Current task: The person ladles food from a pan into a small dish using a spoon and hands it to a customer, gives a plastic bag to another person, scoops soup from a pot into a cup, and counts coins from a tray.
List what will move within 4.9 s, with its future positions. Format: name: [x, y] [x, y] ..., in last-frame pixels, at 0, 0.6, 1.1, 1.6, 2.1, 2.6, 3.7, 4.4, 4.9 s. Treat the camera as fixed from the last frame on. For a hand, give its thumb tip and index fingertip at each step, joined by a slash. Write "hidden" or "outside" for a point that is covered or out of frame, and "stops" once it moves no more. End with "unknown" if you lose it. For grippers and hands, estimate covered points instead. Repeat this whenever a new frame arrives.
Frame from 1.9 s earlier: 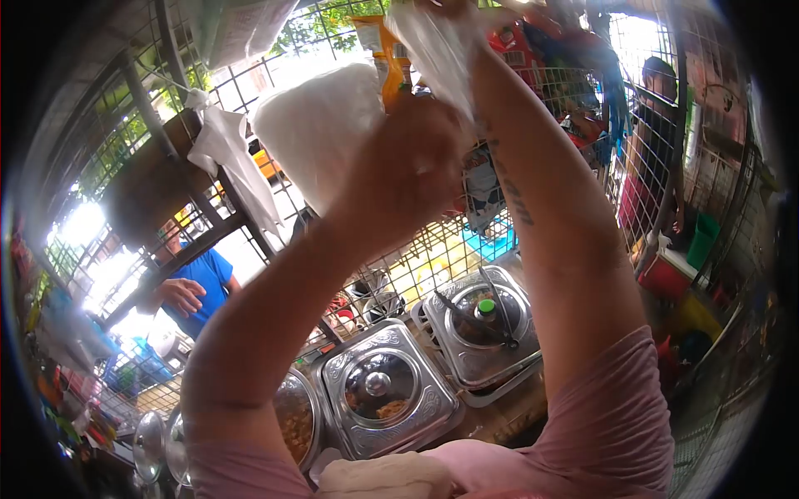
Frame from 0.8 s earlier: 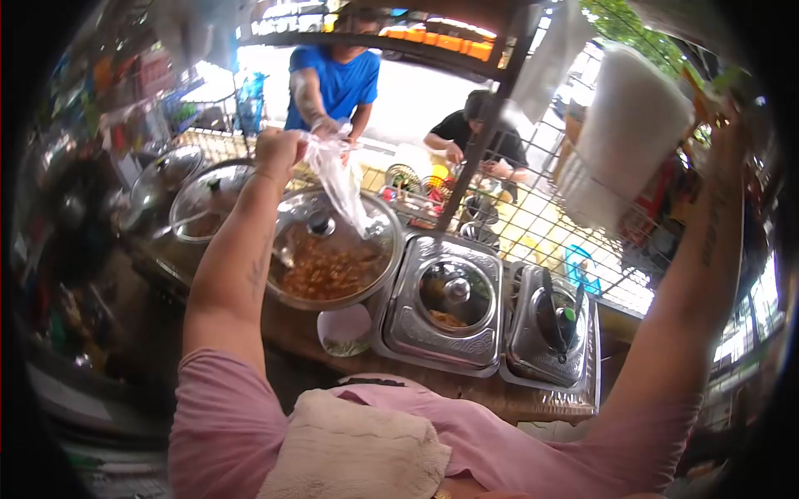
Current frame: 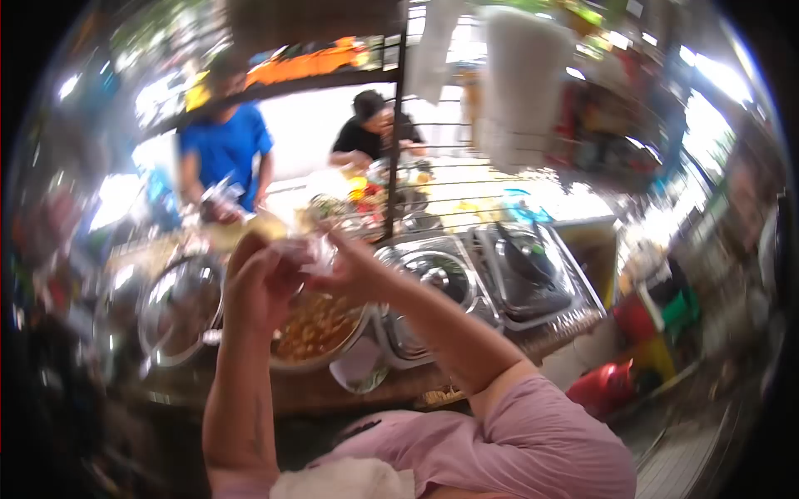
clear plastic bag: [310, 254] [621, 112] hidden hidden hidden hidden hidden hidden hidden
left hand: [269, 249]/[272, 247] [325, 337]/[327, 328] [296, 404]/[293, 400] [226, 460]/[224, 457] outside outside [88, 437]/[90, 439] unknown
right hand: [314, 271]/[320, 213] [622, 121]/[618, 108] [555, 125]/[557, 124] [386, 290]/[396, 258] unknown

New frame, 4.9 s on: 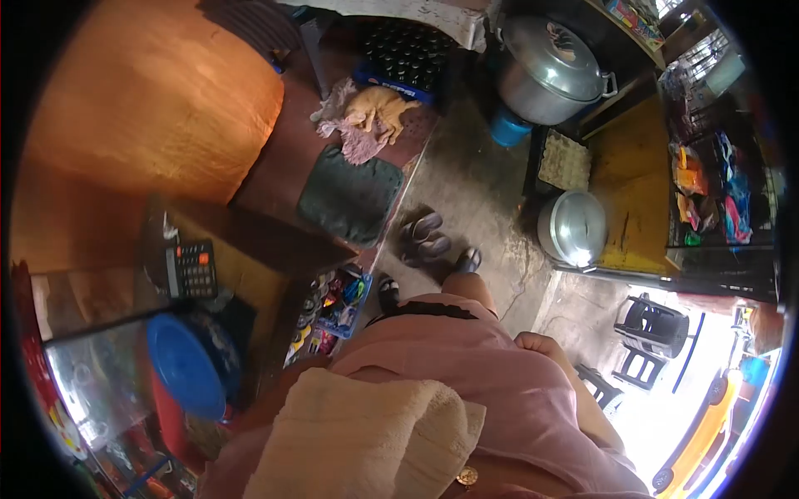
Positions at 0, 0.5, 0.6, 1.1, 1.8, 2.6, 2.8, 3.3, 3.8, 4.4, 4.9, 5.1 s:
green plastic cup with handle: hidden outside outside outside outside outside outside outside [573, 7] [552, 44] [540, 66] [551, 64]
large metal pot lid with cloth-wrapped handle: [557, 57] [557, 57] [557, 57] [557, 57] [557, 57] [550, 51] [550, 56] [561, 63] [596, 110] [585, 141] [587, 143] [592, 140]
left hand: [344, 358]/[343, 361] [378, 236]/[377, 242] [378, 221]/[379, 228] [395, 6]/[392, 5] outside outside outside outside outside [526, 63]/[520, 63] [531, 64]/[526, 62] [540, 61]/[539, 63]
right hand: [510, 343]/[508, 344] [586, 180]/[582, 183] [584, 149]/[583, 157] [538, 41]/[540, 47] [524, 17]/[526, 22] [556, 30]/[566, 26] [555, 32]/[567, 29] [569, 39]/[578, 41] [614, 91]/[620, 84] [604, 127]/[612, 123] stops

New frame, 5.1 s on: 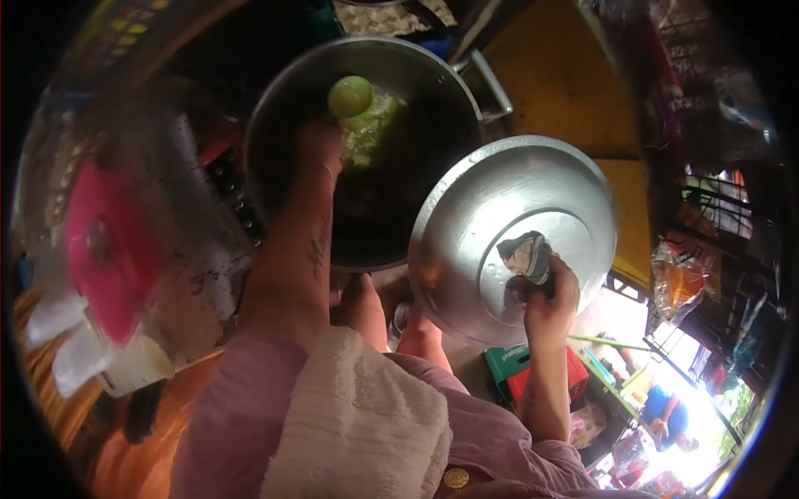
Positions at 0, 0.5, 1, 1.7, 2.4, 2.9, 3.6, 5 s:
small cream bowl: [147, 362] [147, 362] [147, 362] [147, 362] [147, 362] [147, 362] [177, 375] [426, 349]
green plastic cup with handle: [351, 97] [224, 166] [148, 415] [166, 411] [161, 409] [149, 407] [127, 324] [127, 324]
large metal pot lid with cloth-wrapped handle: [513, 241] [484, 240] [371, 192] [368, 185] [358, 208] [363, 203] [360, 209] [443, 234]
left hand: [336, 125]/[338, 125] [199, 337]/[213, 330] [164, 461]/[169, 460] [177, 450]/[179, 450] [177, 447]/[176, 448] [180, 453]/[179, 455] [177, 407]/[134, 400] [462, 418]/[470, 404]
right hand: [539, 292]/[549, 259] [504, 255]/[514, 216] [370, 190]/[366, 147] [361, 180]/[371, 131] [426, 215]/[435, 187] [449, 232]/[450, 210] [474, 261]/[471, 249] [562, 370]/[572, 363]

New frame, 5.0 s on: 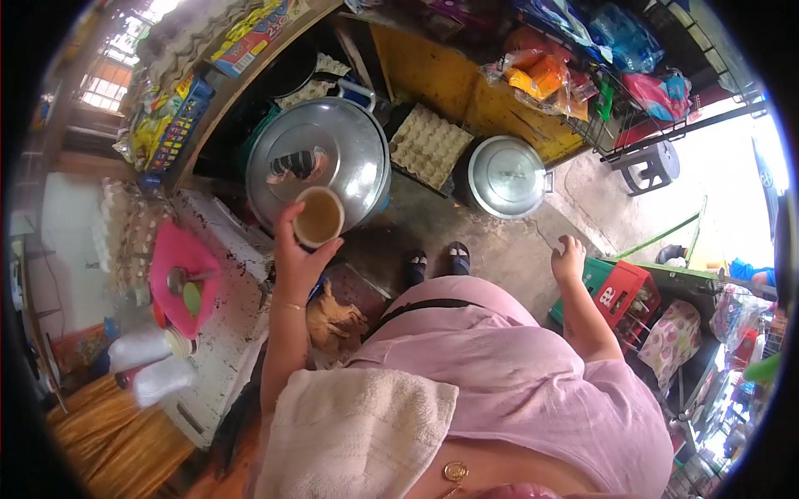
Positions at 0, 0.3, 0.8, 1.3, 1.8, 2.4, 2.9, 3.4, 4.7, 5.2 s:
small cream bowl: [317, 217] [329, 197] [280, 261] [271, 256] [367, 209] [653, 223] [712, 245] [725, 234] [728, 251] [729, 250]
large metal pot lid with cloth-wrapped handle: [317, 165] [317, 165] [306, 167] [314, 166] [338, 153] [338, 153] hidden hidden hidden hidden
left hand: [337, 242]/[303, 206] [346, 226]/[314, 182] [298, 282]/[269, 253] [290, 278]/[259, 249] [369, 245]/[360, 197] [640, 242]/[659, 211] [704, 255]/[716, 238] [718, 240]/[728, 231] [722, 253]/[732, 251] [720, 266]/[729, 268]
right hand: [557, 252]/[562, 240] [510, 195]/[515, 181] [297, 171]/[285, 153] [301, 167]/[292, 149] [496, 219]/[502, 206] [556, 377]/[557, 379] [663, 361]/[670, 363] [763, 287]/[774, 296] [750, 285]/[757, 285] [752, 288]/[756, 287]

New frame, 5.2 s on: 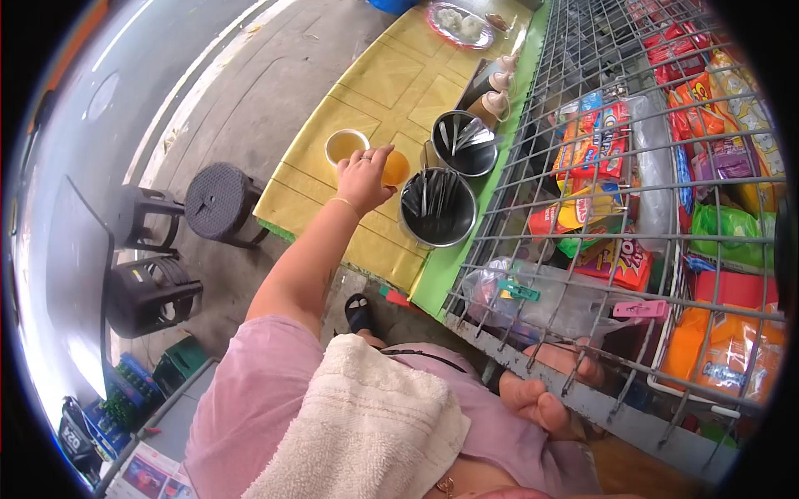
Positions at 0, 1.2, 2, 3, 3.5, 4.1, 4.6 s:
orange plastic drinking cup: [393, 168] outside outside outside [438, 394] [302, 389] [387, 354]
left hand: [390, 190]/[389, 146] outside outside outside [456, 420]/[435, 388] [301, 377]/[309, 372] [400, 374]/[399, 341]
right hand: [519, 384]/[528, 398] [524, 394]/[533, 386] [490, 422]/[494, 420] [474, 409]/[479, 406] [486, 410]/[490, 404] [474, 392]/[478, 386] [483, 416]/[487, 413]

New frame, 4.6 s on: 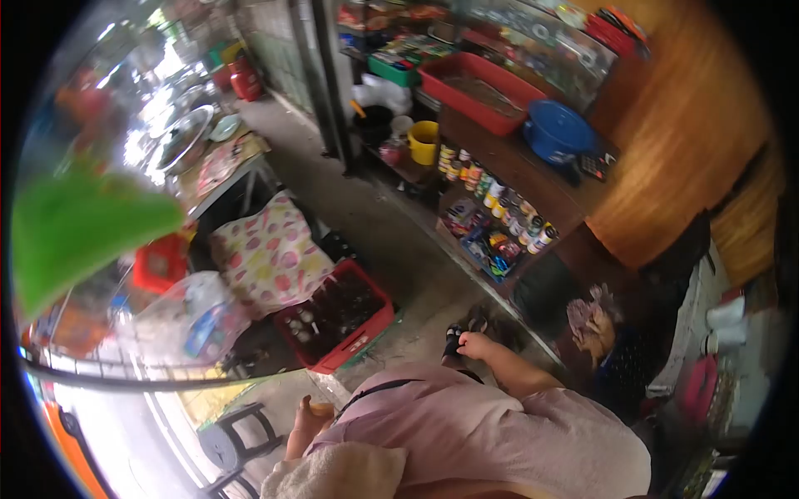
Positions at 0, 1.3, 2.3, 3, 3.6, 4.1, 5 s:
orange plastic drinking cup: [321, 413] [456, 186] [430, 130] [309, 98] [310, 137] [305, 104] [235, 116]
left hand: [331, 417]/[309, 400] [442, 210]/[435, 185] [429, 152]/[414, 140] [318, 117]/[298, 116] [319, 156]/[299, 154] [318, 125]/[297, 120] [244, 135]/[217, 141]
right hand: [456, 353]/[460, 345] [556, 179]/[559, 178] [627, 133]/[632, 134] [393, 18]/[393, 14] [363, 45]/[371, 40] [354, 41]/[357, 36] [391, 149]/[389, 147]

